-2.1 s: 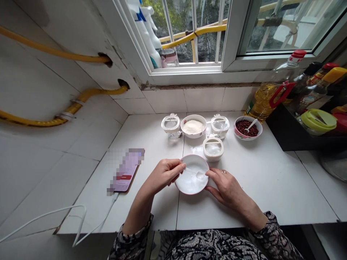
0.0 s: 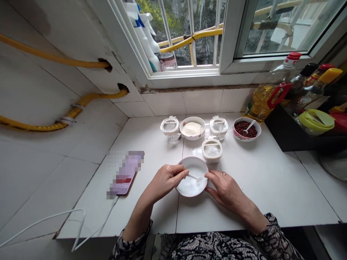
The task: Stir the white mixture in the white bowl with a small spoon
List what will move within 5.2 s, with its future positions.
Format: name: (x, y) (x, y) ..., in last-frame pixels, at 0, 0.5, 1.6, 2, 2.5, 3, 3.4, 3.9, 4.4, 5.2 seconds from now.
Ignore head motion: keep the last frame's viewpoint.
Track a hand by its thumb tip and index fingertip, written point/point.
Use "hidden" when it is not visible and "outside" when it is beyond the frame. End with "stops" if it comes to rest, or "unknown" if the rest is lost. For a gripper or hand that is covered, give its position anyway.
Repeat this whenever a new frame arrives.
small white plastic spoon: (193, 177) (193, 174) (201, 147) (207, 150) (191, 155) (198, 174) (195, 172) (191, 170) (190, 168) (206, 148)
left hand: (188, 171)/(179, 184) (187, 167)/(179, 178) (192, 145)/(189, 156) (198, 154)/(196, 159) (179, 156)/(179, 167) (190, 171)/(183, 182) (187, 167)/(182, 179) (183, 165)/(177, 178) (182, 164)/(176, 176) (196, 153)/(195, 156)

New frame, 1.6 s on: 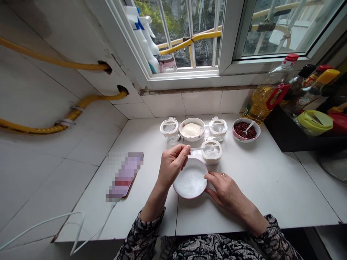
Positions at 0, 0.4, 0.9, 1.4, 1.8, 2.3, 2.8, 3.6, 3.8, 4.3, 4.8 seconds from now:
small white plastic spoon: (200, 148) (206, 151) (190, 156) (197, 176) (195, 173) (190, 171) (190, 169) (206, 149) (198, 152) (194, 181) (192, 179)
left hand: (191, 146)/(189, 157) (197, 156)/(195, 160) (178, 158)/(178, 168) (190, 172)/(183, 184) (186, 168)/(181, 181) (183, 167)/(177, 180) (181, 166)/(175, 178) (196, 154)/(194, 157) (185, 154)/(185, 163) (190, 174)/(180, 185) (187, 171)/(175, 182)

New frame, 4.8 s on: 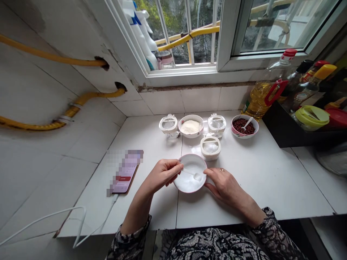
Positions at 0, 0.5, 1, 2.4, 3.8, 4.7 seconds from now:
small white plastic spoon: (191, 173) (193, 168) (193, 170) (191, 168) (188, 160) (192, 158)
left hand: (187, 166)/(175, 177) (184, 162)/(178, 173) (181, 164)/(179, 174) (184, 162)/(176, 172) (181, 156)/(174, 164) (183, 152)/(178, 163)

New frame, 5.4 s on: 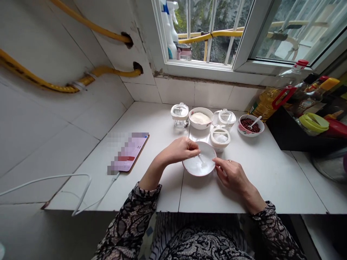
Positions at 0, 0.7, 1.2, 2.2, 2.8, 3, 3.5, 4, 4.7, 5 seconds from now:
small white plastic spoon: (201, 160) (202, 161) (205, 137) (200, 162) (198, 158) (200, 156) (209, 131) (212, 135) (199, 161) (199, 158)
left hand: (200, 152)/(190, 158) (200, 154)/(192, 160) (200, 131)/(193, 141) (199, 154)/(187, 160) (197, 151)/(185, 156) (197, 148)/(188, 155) (200, 129)/(198, 138) (203, 135)/(201, 142) (196, 155)/(188, 161) (197, 151)/(187, 157)

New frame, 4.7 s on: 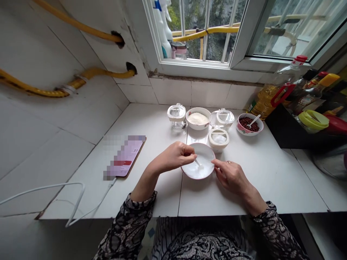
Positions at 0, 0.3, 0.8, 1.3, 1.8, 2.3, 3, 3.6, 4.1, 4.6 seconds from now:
small white plastic spoon: (198, 163) (197, 160) (205, 137) (208, 133) (198, 152) (202, 152) (204, 157) (193, 161) (196, 156) (203, 137)
left hand: (195, 158)/(186, 164) (195, 153)/(185, 160) (196, 132)/(192, 142) (197, 134)/(195, 142) (193, 147)/(187, 157) (197, 146)/(195, 153) (198, 149)/(195, 157) (189, 151)/(179, 160) (191, 148)/(184, 156) (195, 131)/(191, 141)

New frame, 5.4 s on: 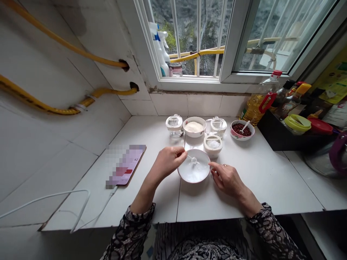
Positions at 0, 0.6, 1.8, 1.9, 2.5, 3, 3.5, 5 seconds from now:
small white plastic spoon: (191, 158) (195, 162) (205, 141) (199, 142) (193, 164) (195, 163) (194, 155) (199, 163)
left hand: (186, 152)/(181, 162) (192, 157)/(186, 166) (196, 145)/(195, 149) (189, 143)/(189, 152) (188, 158)/(183, 168) (190, 157)/(183, 166) (187, 149)/(182, 158) (193, 158)/(189, 168)

